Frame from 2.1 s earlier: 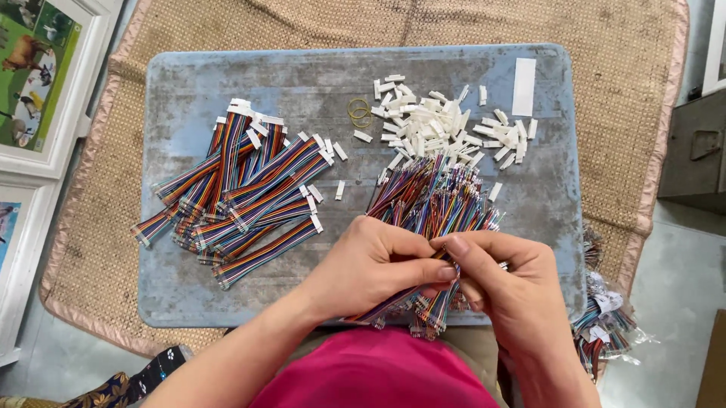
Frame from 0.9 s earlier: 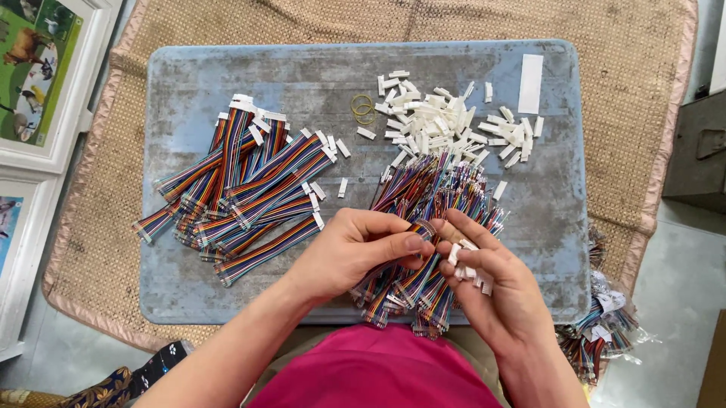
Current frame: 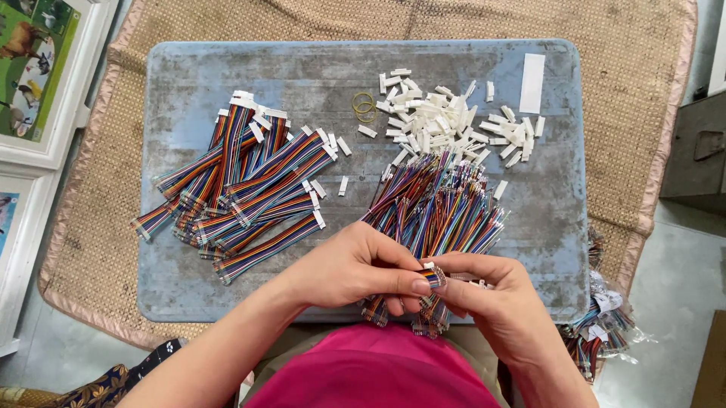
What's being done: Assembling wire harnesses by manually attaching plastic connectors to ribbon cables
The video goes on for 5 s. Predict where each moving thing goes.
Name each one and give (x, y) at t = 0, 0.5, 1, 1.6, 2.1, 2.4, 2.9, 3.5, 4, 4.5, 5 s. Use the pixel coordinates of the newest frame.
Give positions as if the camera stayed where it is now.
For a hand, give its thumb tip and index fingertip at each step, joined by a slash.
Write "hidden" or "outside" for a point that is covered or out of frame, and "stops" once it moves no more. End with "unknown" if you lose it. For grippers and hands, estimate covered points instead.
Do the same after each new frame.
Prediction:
rainbow ribbon cable: (422, 279) (358, 295) (355, 291) (353, 288) (353, 286) (419, 274) (407, 264) (261, 189) (263, 171) stops
rainbow ribbon cable: hidden hidden hidden hidden hidden hidden hidden hidden (451, 249) (465, 234) (452, 209)
white plastic connector: (429, 266) (439, 277) (438, 275) (441, 276) (436, 265) (435, 271) (433, 262) (368, 203) (320, 160) stops
handful of white plastic connectors: (479, 282) hidden hidden (491, 285) (478, 279) (477, 285) (472, 278) (466, 295) (460, 311) hidden hidden
left hand: (425, 288)/(427, 298) (417, 296)/(412, 307) (417, 294)/(411, 307) (422, 290)/(410, 302) (429, 282)/(409, 295) (417, 280)/(407, 300) (424, 272)/(406, 292) (360, 212)/(353, 174) (452, 310)/(429, 285) (448, 283)/(479, 287) (464, 297)/(496, 265)
right hand: (433, 284)/(428, 267) (446, 286)/(433, 276) (445, 285)/(433, 274) (445, 288)/(438, 271) (439, 271)/(441, 268) (436, 279)/(439, 273) (434, 270)/(434, 265) (514, 227)/(499, 223) (445, 275)/(440, 310) (473, 326)/(437, 322) (462, 293)/(448, 301)

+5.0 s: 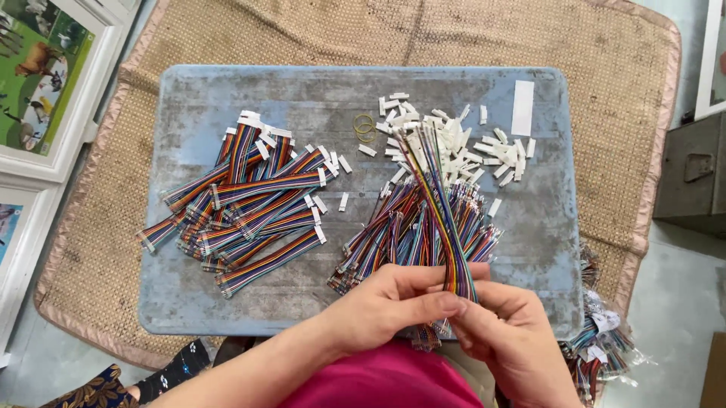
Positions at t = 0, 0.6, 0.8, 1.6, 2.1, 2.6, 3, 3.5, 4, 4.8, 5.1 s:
rainbow ribbon cable: (442, 221) (407, 234) (411, 232) (382, 312) (377, 311) (377, 311) (376, 310) (379, 310) (370, 300) (367, 299) (365, 296)
handful of white plastic connectors: hidden (456, 321) (465, 310) hidden hidden hidden hidden hidden (437, 278) (443, 272) (447, 287)
left hand: (454, 304)/(485, 274) (419, 242)/(432, 234) (430, 256)/(444, 248) (430, 284)/(431, 296) (425, 284)/(427, 295) (420, 285)/(419, 295) (415, 287)/(421, 295) (416, 280)/(425, 295) (411, 277)/(416, 287) (405, 283)/(414, 287) (405, 276)/(417, 279)
right hand: (454, 302)/(440, 311) (413, 312)/(407, 328) (419, 301)/(409, 311) (433, 257)/(421, 259) (442, 252)/(412, 258) (439, 255)/(409, 265) (440, 259)/(417, 282) (429, 259)/(413, 264) (425, 269)/(418, 237) (422, 288)/(414, 250) (424, 281)/(413, 263)

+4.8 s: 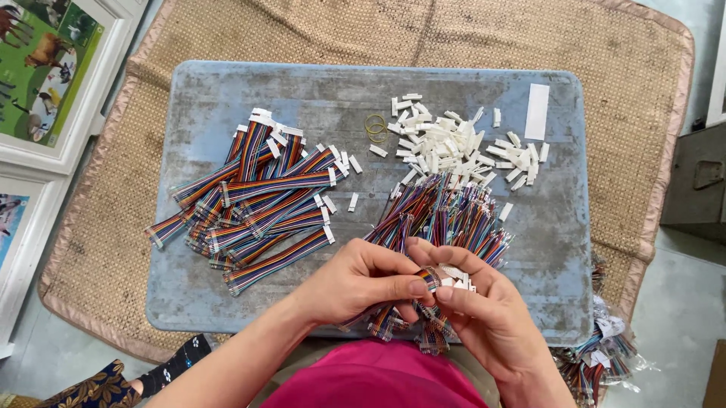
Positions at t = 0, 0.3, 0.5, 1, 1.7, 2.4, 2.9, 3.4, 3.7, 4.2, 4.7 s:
rainbow ribbon cable: (382, 304) (380, 302) (375, 297) (394, 300) (357, 309) (352, 308) (353, 303) (353, 302) (354, 302) (416, 296) (418, 292)
white plastic connector: (447, 282) (434, 289) (426, 293) (431, 303) (440, 297) (438, 299) (439, 295) (435, 298) (439, 303) (438, 290) (439, 285)
handful of white plastic connectors: (459, 280) (462, 294) (464, 304) (469, 327) (471, 299) (478, 302) stops
left hand: (421, 289)/(430, 294) (422, 283)/(433, 286) (420, 277)/(424, 290) (427, 289)/(432, 298) (417, 309)/(411, 321) (417, 309)/(406, 323) (419, 308)/(405, 321) (414, 309)/(402, 318) (418, 311)/(405, 322) (422, 305)/(397, 318) (432, 301)/(416, 317)
right hand: (438, 295)/(429, 256) (438, 287)/(427, 268) (434, 298)/(418, 287) (438, 299)/(422, 276) (445, 299)/(433, 288) (444, 306)/(427, 294) (442, 306)/(429, 289) (438, 309)/(429, 294) (446, 314)/(438, 299) (438, 303)/(437, 291) (438, 296)/(439, 289)

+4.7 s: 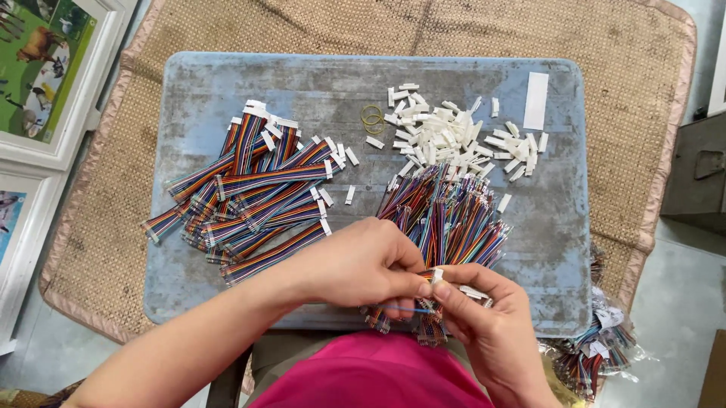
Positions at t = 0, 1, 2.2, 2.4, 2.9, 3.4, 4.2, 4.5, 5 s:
rainbow ribbon cable: (415, 283) (408, 272) (373, 263) (371, 263) (371, 262) (372, 261) (295, 208) stops
rainbow ribbon cable: hidden hidden hidden hidden hidden hidden (459, 267) (470, 265) (466, 235)
white plastic connector: (437, 277) (433, 270) (447, 266) (445, 267) (444, 268) (440, 270) (315, 165) stops
handful of white plastic connectors: (475, 295) (470, 290) hidden hidden hidden (479, 287) hidden hidden (496, 307)
left hand: (429, 292)/(412, 308) (416, 279)/(388, 286) (422, 289)/(418, 299) (421, 286)/(414, 297) (417, 287)/(411, 297) (419, 284)/(406, 293) (322, 201)/(310, 187) (428, 293)/(437, 286) (448, 301)/(463, 278)
right hand: (435, 287)/(437, 280) (431, 280)/(431, 275) (448, 272)/(444, 264) (446, 274)/(442, 265) (445, 276)/(442, 266) (442, 276)/(439, 269) (493, 266)/(475, 264) (458, 291)/(470, 323) (455, 286)/(444, 305)

